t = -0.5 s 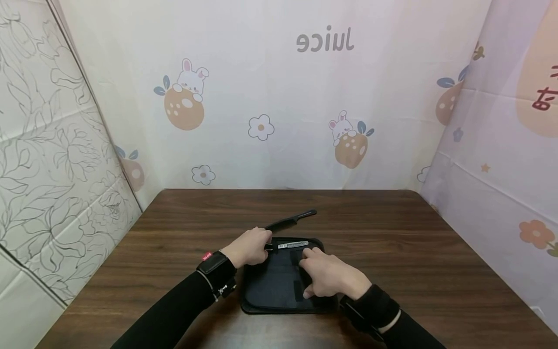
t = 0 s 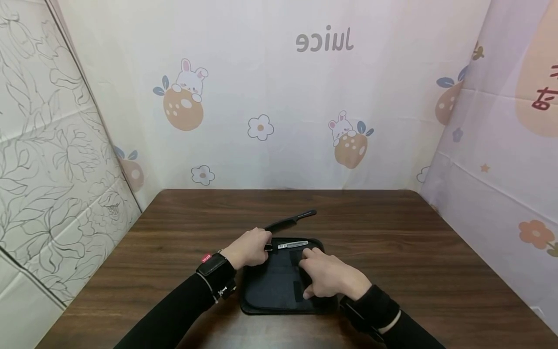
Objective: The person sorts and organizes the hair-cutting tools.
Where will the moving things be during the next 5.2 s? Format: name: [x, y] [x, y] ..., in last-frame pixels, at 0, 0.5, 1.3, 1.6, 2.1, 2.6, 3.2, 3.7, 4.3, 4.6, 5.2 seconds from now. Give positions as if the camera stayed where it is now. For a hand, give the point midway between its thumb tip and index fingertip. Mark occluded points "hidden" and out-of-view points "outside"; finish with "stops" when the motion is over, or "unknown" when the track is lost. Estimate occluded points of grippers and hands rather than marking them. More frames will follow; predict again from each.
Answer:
silver straight-blade hair scissors: hidden hidden hidden hidden [241, 245] [241, 245] [238, 246] [238, 248] [236, 249] [234, 247] [250, 237]
left hand: [276, 250] [278, 250] [272, 249] [267, 248] [253, 245] [240, 251] [244, 253] [241, 257] [241, 259] [239, 256] [251, 249]

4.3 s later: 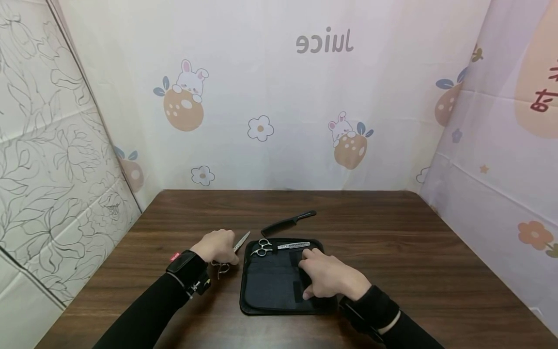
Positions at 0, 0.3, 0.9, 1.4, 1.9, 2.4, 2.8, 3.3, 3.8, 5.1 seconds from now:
silver straight-blade hair scissors: [235, 249] [234, 247] [250, 237] [260, 232] [270, 231] [276, 231] [280, 234] [282, 236] [283, 237] [293, 239]
left hand: [240, 259] [239, 257] [251, 249] [266, 241] [276, 239] [283, 240] [288, 244] [290, 244] [292, 245] [302, 247]
right hand: [310, 287] [309, 285] [310, 285] [310, 285] [310, 285] [310, 285] [307, 280] [300, 256] [298, 236] [301, 228]

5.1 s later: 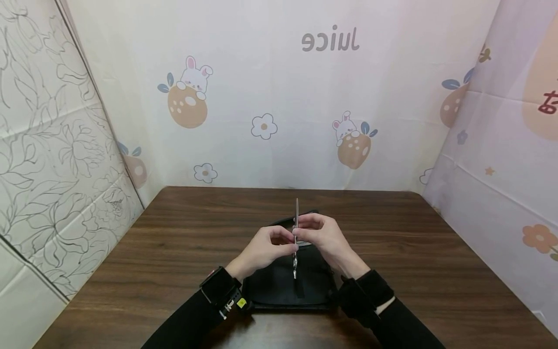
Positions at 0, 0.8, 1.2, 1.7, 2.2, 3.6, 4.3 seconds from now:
silver straight-blade hair scissors: [296, 238] [302, 237] [304, 240] [304, 232] [305, 231] [314, 240] [319, 245]
left hand: [305, 246] [299, 243] [300, 252] [290, 258] [289, 264] stops
right hand: [304, 227] [307, 225] [306, 229] [308, 232] [311, 234] [325, 244] [331, 249]

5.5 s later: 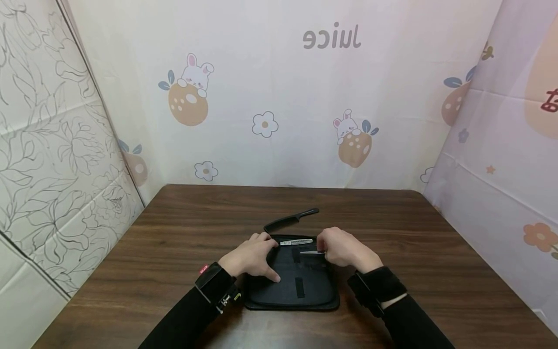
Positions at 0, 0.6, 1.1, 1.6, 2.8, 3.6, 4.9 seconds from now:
silver straight-blade hair scissors: [321, 252] [319, 253] [318, 254] [311, 256] [308, 256] [317, 256] [314, 255]
right hand: [333, 254] [331, 256] [330, 257] [323, 257] [317, 257] [334, 256] [334, 258]

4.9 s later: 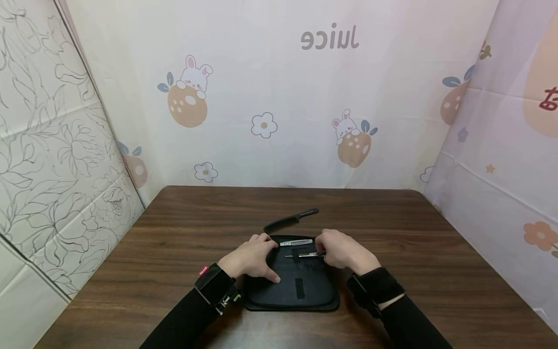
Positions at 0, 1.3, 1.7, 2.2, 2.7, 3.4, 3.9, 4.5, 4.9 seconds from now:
silver straight-blade hair scissors: [314, 255] [307, 255] [306, 255] [305, 255] [304, 255] [303, 254] [302, 254] stops
right hand: [333, 258] [321, 257] [322, 257] [324, 257] [323, 255] [321, 256] [320, 255] [317, 256] [314, 257]

